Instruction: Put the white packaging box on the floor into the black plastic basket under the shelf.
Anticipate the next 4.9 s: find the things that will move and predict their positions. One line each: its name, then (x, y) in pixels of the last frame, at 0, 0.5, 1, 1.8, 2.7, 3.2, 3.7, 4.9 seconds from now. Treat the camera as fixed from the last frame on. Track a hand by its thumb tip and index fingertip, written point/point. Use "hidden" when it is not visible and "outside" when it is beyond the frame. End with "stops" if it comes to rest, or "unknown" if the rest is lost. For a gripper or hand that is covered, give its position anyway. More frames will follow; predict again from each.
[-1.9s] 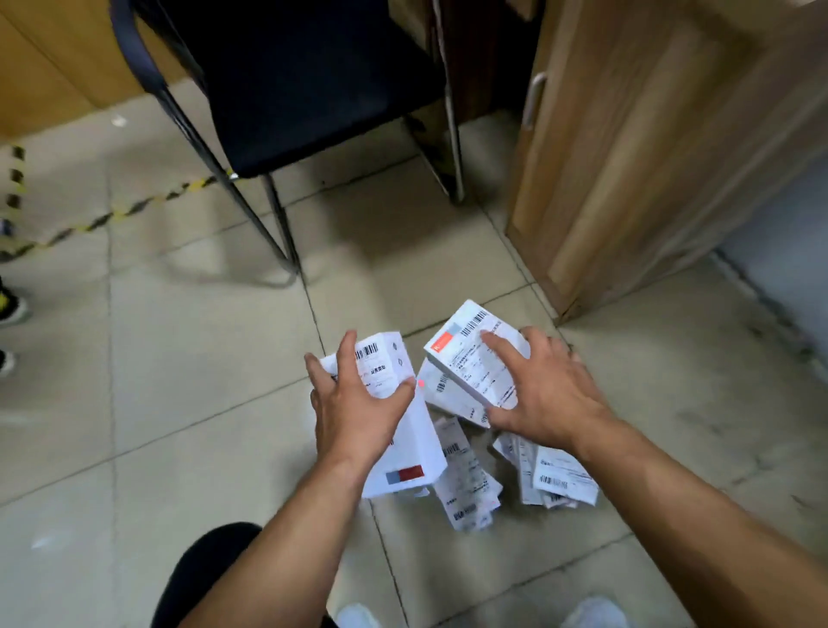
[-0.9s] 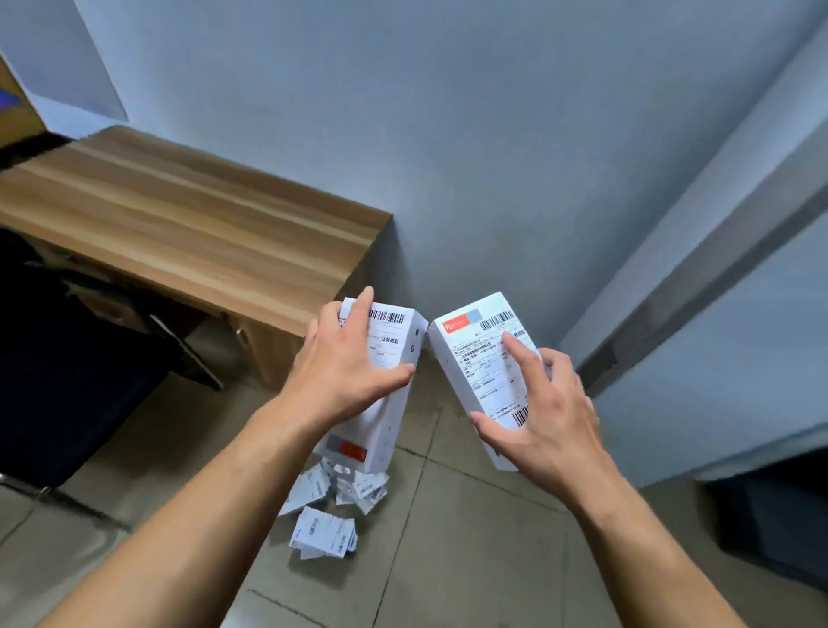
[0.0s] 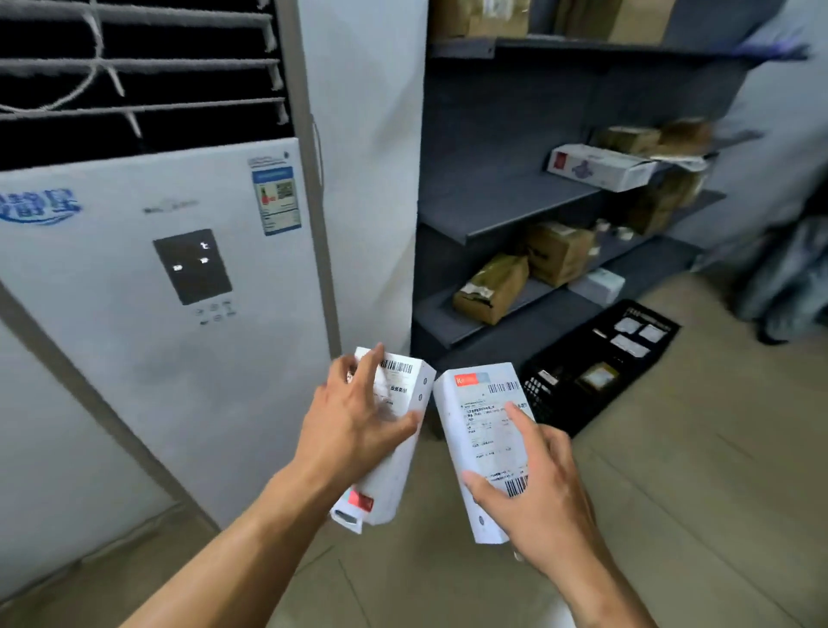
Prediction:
white labelled packaging box: (383, 434) (504, 341) (528, 263) (630, 221) (592, 255) (573, 332) (559, 374) (548, 369)
white labelled packaging box: (489, 447) (574, 378) (578, 297) (671, 250) (632, 295) (619, 354) (616, 380) (561, 380)
left hand: (420, 412)/(383, 344) (530, 341)/(508, 292) (544, 273)/(537, 249) (634, 230)/(625, 215) (596, 264)/(590, 253) (576, 339)/(572, 321) (563, 380)/(561, 369) (555, 354)/(563, 351)
right hand: (469, 481)/(511, 402) (561, 387)/(608, 345) (563, 290)/(600, 269) (661, 245)/(692, 226) (621, 280)/(645, 273) (612, 340)/(629, 335) (608, 368)/(624, 362) (554, 370)/(574, 370)

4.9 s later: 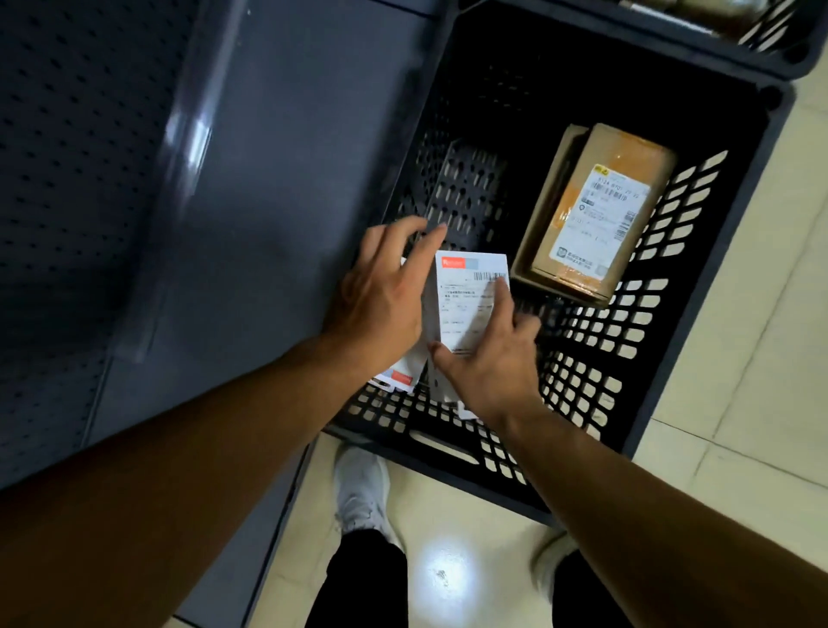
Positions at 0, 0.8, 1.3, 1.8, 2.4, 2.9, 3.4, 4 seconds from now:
white labelled packaging box: (467, 317) (409, 336) hidden hidden hidden hidden hidden hidden
left hand: (401, 290)/(431, 226) (346, 346)/(385, 274) unknown
right hand: (428, 346)/(502, 275) (416, 386)/(441, 286) unknown

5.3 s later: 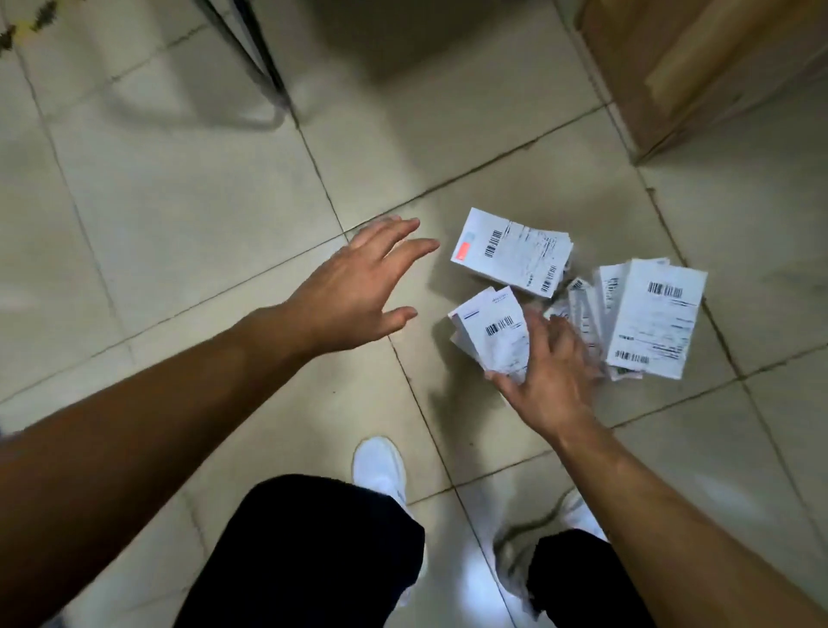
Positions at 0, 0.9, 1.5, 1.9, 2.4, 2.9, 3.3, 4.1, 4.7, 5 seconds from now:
white labelled packaging box: (502, 337) (533, 323) outside hidden hidden hidden hidden hidden hidden hidden
white labelled packaging box: (511, 251) (543, 232) outside hidden hidden hidden hidden hidden hidden hidden
left hand: (410, 312)/(427, 240) (514, 280)/(530, 197) (787, 183)/outside unknown
right hand: (487, 374)/(532, 308) (519, 380)/(575, 326) outside unknown

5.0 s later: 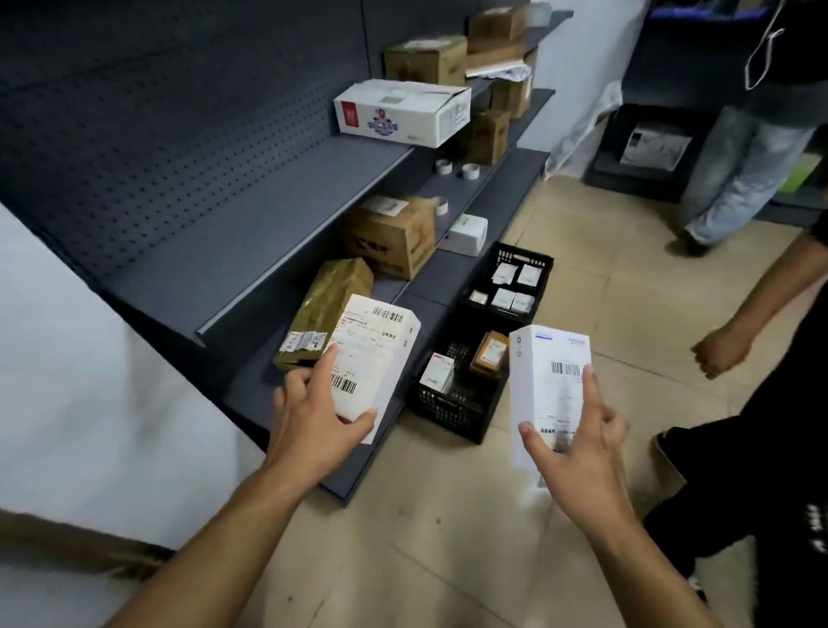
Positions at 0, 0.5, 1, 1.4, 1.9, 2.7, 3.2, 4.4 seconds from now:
white labelled packaging box: (552, 395) (494, 312) (501, 271) (515, 296) (485, 351) (458, 392) (454, 388) hidden
white labelled packaging box: (370, 360) (413, 278) (449, 247) (452, 278) (436, 336) (422, 361) (430, 367) (457, 396)
left hand: (371, 411)/(327, 342) (411, 312)/(390, 267) (447, 276)/(430, 237) (455, 295)/(431, 265) (440, 354)/(424, 327) (428, 373)/(420, 352) (434, 376)/(425, 352) (430, 380)/(438, 361)
right hand: (526, 429)/(597, 366) (481, 338)/(516, 292) (486, 285)/(529, 250) (507, 310)/(531, 284) (474, 362)/(498, 341) (444, 398)/(466, 384) (454, 390)/(466, 380) (463, 386)/(471, 379)

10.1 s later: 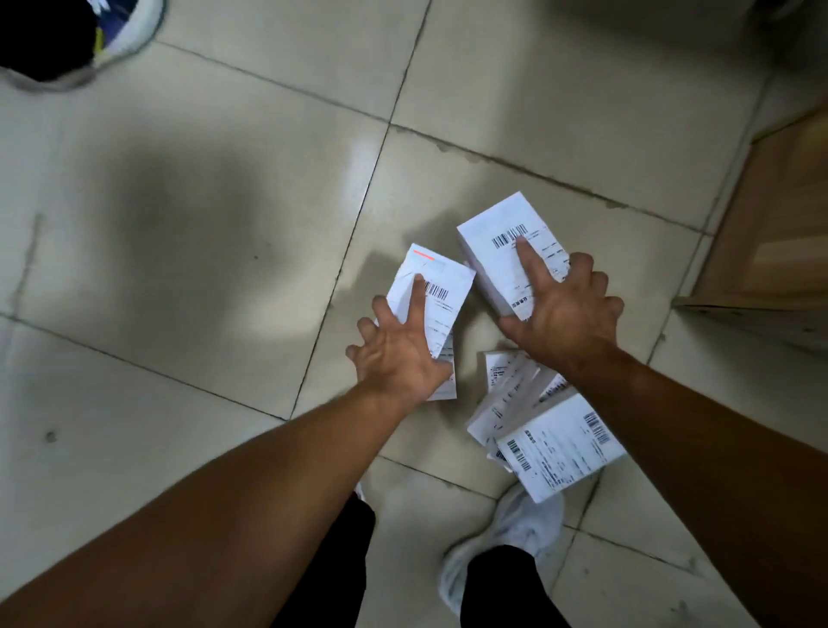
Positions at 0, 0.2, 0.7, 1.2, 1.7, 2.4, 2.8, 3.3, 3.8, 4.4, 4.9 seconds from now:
white labelled packaging box: (424, 304) (412, 248) hidden hidden hidden hidden hidden hidden hidden hidden hidden
white labelled packaging box: (515, 259) (576, 236) hidden hidden hidden hidden hidden hidden hidden hidden hidden
left hand: (450, 365)/(413, 280) (437, 334)/(396, 216) unknown
right hand: (498, 313)/(532, 237) (547, 297)/(608, 193) unknown

